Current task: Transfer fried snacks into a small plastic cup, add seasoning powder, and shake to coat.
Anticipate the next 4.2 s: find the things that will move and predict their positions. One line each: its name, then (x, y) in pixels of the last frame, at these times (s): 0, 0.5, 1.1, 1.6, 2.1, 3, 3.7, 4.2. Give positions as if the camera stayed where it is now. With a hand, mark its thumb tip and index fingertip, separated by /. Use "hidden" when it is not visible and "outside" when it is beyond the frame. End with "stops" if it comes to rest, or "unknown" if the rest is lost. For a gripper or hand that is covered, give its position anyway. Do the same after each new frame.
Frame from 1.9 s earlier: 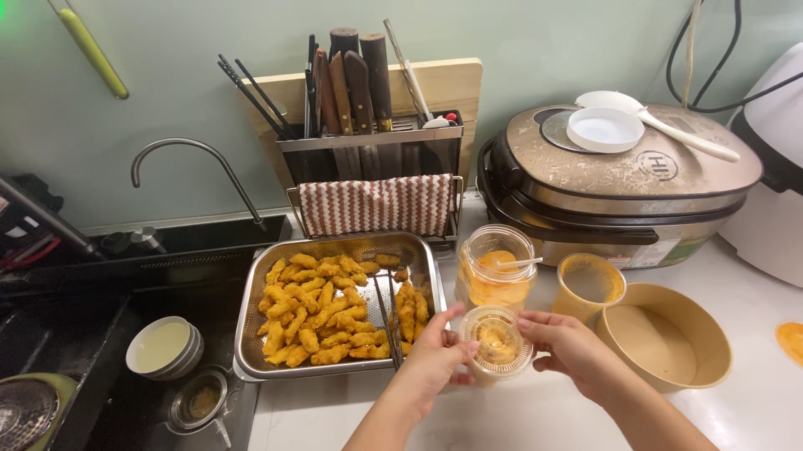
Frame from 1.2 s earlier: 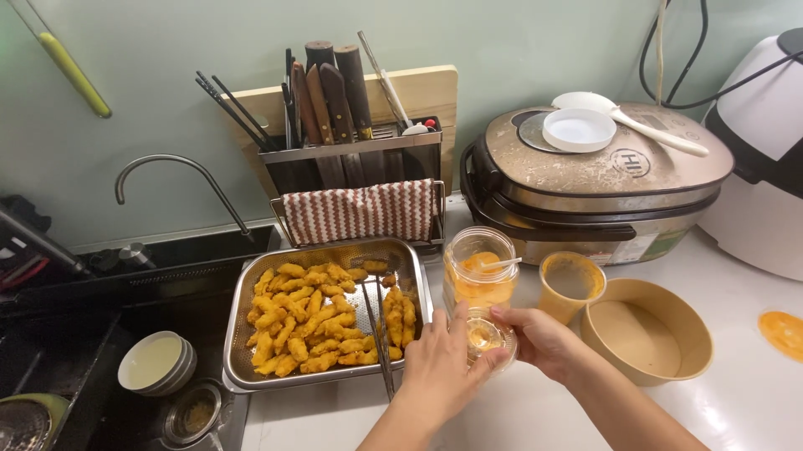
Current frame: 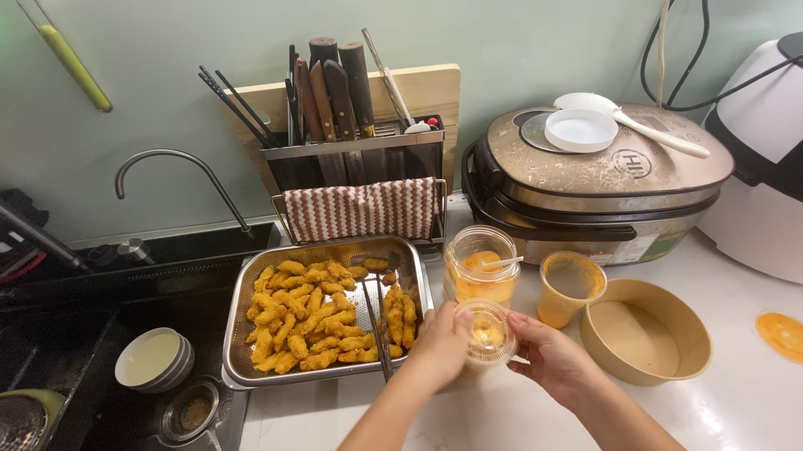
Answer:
clear lidded plastic cup of fried snacks: (484, 340) (486, 349) (456, 350) (371, 322) (392, 288) (359, 289) (410, 249) (393, 267)
left hand: (474, 315)/(458, 311) (467, 319)/(473, 323) (418, 298)/(444, 298) (342, 308)/(385, 305) (327, 272)/(347, 250) (278, 292)/(334, 266) (287, 297)/(338, 276) (294, 295)/(340, 281)
right hand: (513, 317)/(499, 315) (501, 312)/(485, 320) (451, 369)/(464, 306) (382, 316)/(389, 266) (415, 268)/(426, 244) (390, 258)/(397, 235) (429, 243)/(422, 231) (424, 250)/(417, 233)

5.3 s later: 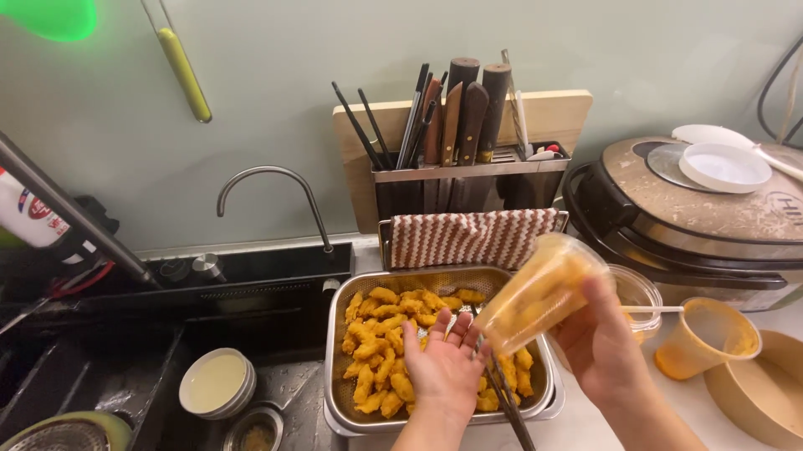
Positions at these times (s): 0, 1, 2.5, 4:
clear lidded plastic cup of fried snacks: (541, 294) (507, 331) (519, 317) (511, 321)
right hand: (574, 288)/(552, 266) (541, 308)/(536, 283) (566, 297)/(545, 267) (546, 313)/(536, 278)

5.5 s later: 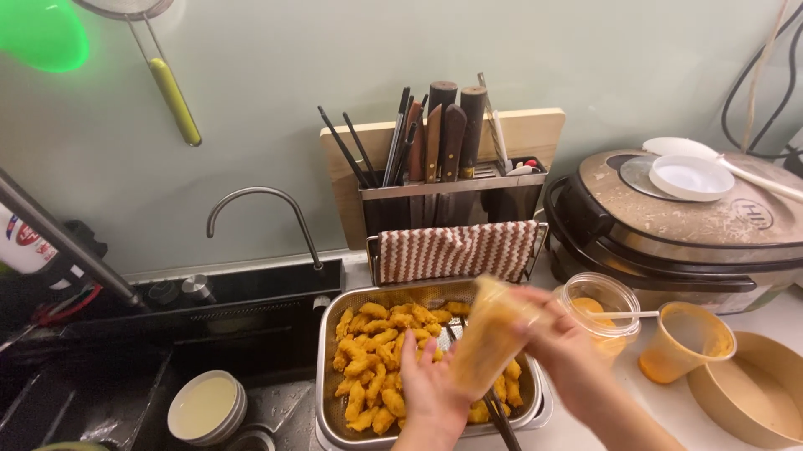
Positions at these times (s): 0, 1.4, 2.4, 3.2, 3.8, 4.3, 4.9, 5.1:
clear lidded plastic cup of fried snacks: (493, 337) (539, 297) (484, 342) (497, 350) (496, 330) (490, 344) (503, 331) (489, 348)
left hand: (410, 331)/(442, 333) (436, 329)/(493, 345) (390, 334)/(443, 319) (397, 332)/(447, 323) (398, 332)/(443, 323) (405, 330)/(449, 324) (406, 334)/(448, 329) (413, 330)/(452, 328)
right hand: (535, 310)/(521, 288) (578, 291)/(554, 262) (526, 325)/(523, 293) (538, 324)/(531, 301) (540, 310)/(530, 285) (532, 319)/(526, 291) (541, 311)/(533, 289) (531, 322)/(523, 294)

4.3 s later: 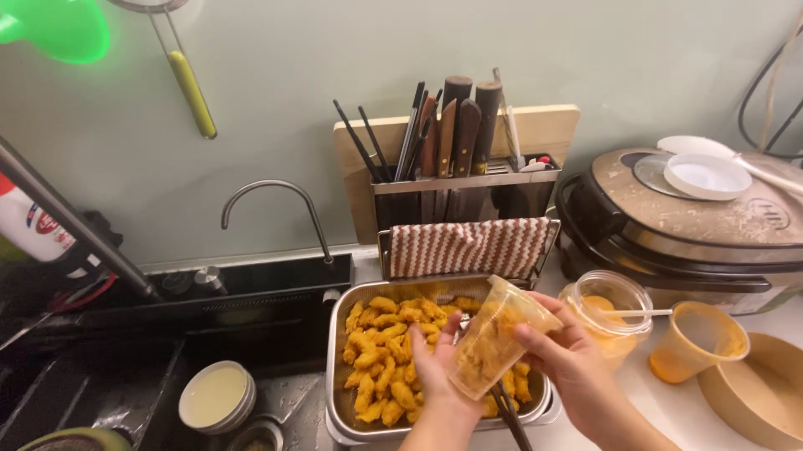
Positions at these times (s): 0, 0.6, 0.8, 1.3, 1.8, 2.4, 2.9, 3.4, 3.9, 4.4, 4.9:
clear lidded plastic cup of fried snacks: (498, 338) (512, 325) (497, 342) (508, 320) (554, 286) (491, 342) (522, 318) (527, 309) (542, 296) (541, 300) (529, 303)
left hand: (414, 323)/(457, 318) (415, 327)/(456, 323) (421, 324)/(460, 322) (487, 343)/(476, 316) (423, 314)/(491, 321) (399, 325)/(452, 316) (403, 325)/(454, 314) (406, 322)/(455, 314) (405, 323)/(452, 316) (409, 323)/(452, 318) (419, 318)/(454, 316)
right hand: (542, 314)/(535, 287) (551, 306)/(542, 284) (541, 317)/(532, 290) (532, 316)/(540, 278) (587, 289)/(564, 261) (529, 328)/(517, 301) (548, 323)/(535, 292) (557, 310)/(542, 291) (569, 303)/(550, 287) (564, 307)/(551, 287) (569, 302)/(552, 283)

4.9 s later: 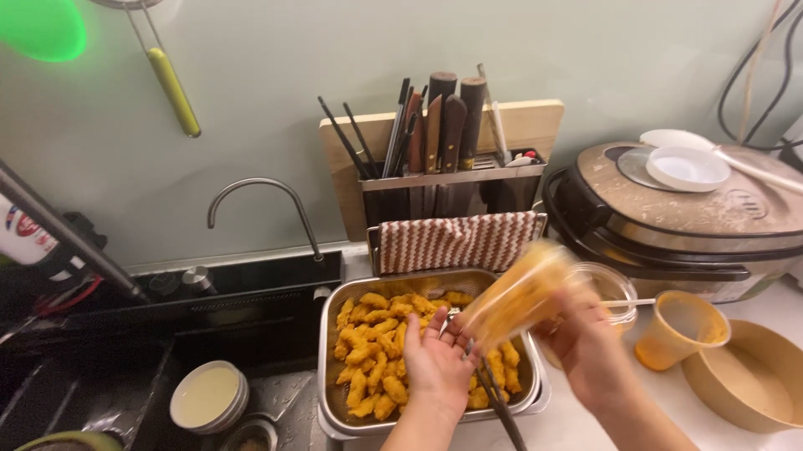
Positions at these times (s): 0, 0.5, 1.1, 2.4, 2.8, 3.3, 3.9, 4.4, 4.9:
clear lidded plastic cup of fried snacks: (521, 297) (503, 323) (502, 324) (523, 314) (498, 337) (493, 339) (514, 317) (502, 311) (508, 322)
left hand: (413, 315)/(448, 312) (415, 318)/(449, 315) (486, 339)/(474, 328) (404, 325)/(455, 316) (404, 331)/(452, 323) (410, 327)/(454, 322) (427, 321)/(454, 322) (463, 320)/(503, 347) (462, 320)/(494, 392)
right hand: (559, 295)/(543, 277) (538, 308)/(529, 290) (535, 313)/(527, 281) (554, 315)/(532, 291) (549, 310)/(526, 291) (544, 308)/(526, 289) (550, 301)/(536, 283) (550, 317)/(551, 262) (553, 310)/(522, 274)

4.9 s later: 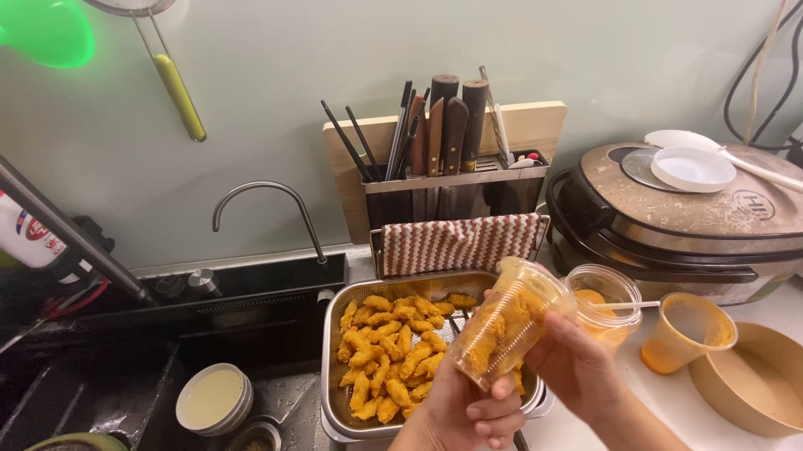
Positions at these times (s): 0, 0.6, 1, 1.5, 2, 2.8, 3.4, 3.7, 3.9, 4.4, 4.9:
clear lidded plastic cup of fried snacks: (511, 323) (513, 326) (540, 301) (525, 319) (515, 320) (511, 329) (524, 315) (495, 342) (527, 308) (523, 306) (533, 297)
left hand: (464, 321)/(497, 394) (454, 317)/(514, 346) (404, 319)/(464, 308) (397, 329)/(450, 317) (403, 327)/(452, 318) (476, 335)/(497, 331) (404, 329)/(454, 318) (403, 329)/(453, 318) (405, 327)/(453, 320) (407, 321)/(453, 315) (416, 320)/(454, 319)
right hand: (555, 311)/(524, 276) (550, 321)/(542, 274) (575, 301)/(557, 275) (566, 307)/(550, 287) (553, 306)/(543, 284) (550, 325)/(544, 275) (553, 314)/(535, 287) (539, 319)/(527, 295) (568, 305)/(546, 287) (564, 305)/(543, 285) (558, 300)/(551, 288)

